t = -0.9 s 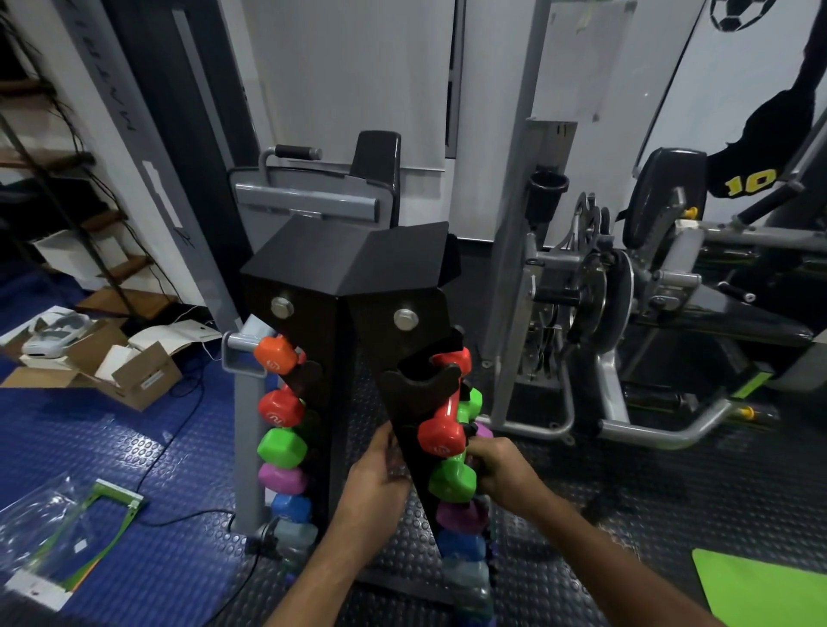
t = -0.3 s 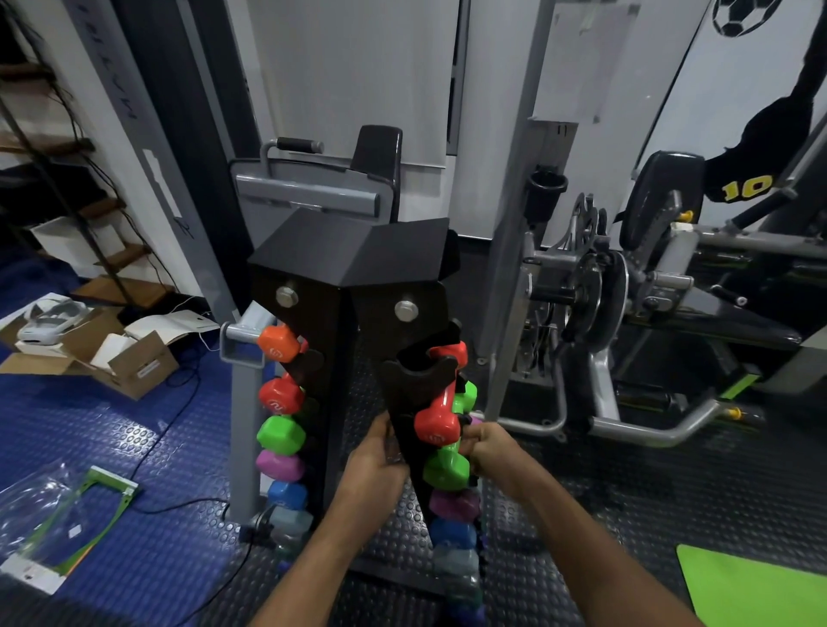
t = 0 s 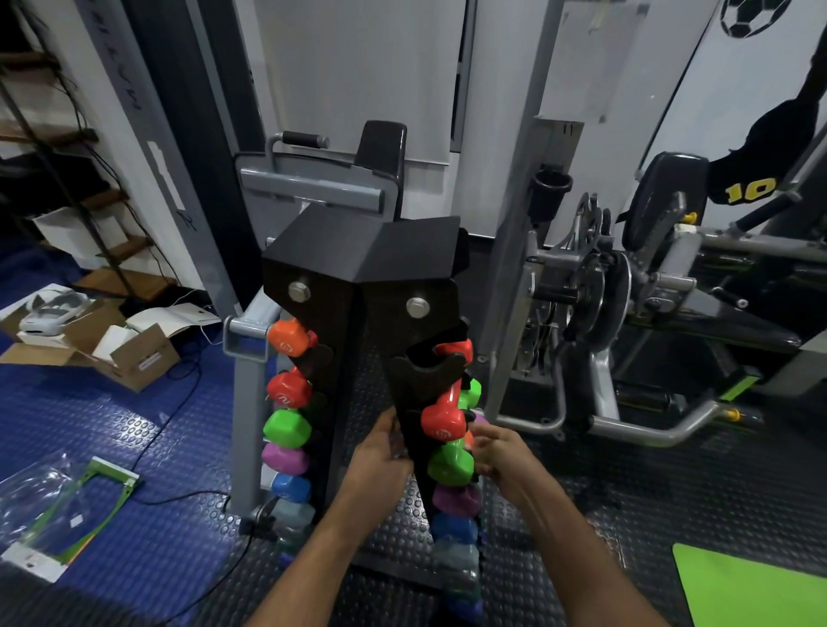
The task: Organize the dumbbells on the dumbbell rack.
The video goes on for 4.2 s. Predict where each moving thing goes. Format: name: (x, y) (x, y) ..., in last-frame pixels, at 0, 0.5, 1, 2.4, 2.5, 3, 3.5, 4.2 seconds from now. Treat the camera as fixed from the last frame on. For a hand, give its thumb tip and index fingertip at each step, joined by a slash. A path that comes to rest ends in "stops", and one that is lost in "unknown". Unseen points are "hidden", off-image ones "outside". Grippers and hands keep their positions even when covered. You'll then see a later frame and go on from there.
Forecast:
small orange dumbbell: (469, 441) (483, 448) (498, 456) (426, 358) stops
black A-frame dumbbell rack: (370, 384) (370, 385) (374, 388) (350, 408) (352, 409) (349, 408) (348, 410) (340, 414)
left hand: (406, 466)/(418, 411) (408, 463)/(421, 413) (410, 463)/(420, 417) (394, 421)/(406, 343) (395, 421)/(407, 345) (394, 419)/(408, 343) (395, 423)/(407, 349) (394, 406)/(398, 347)
right hand: (476, 463)/(458, 437) (488, 450)/(478, 438) (515, 461)/(510, 453) (417, 360)/(429, 346) (418, 364)/(432, 348) (424, 376)/(429, 351) (420, 366)/(431, 343) (401, 376)/(420, 342)

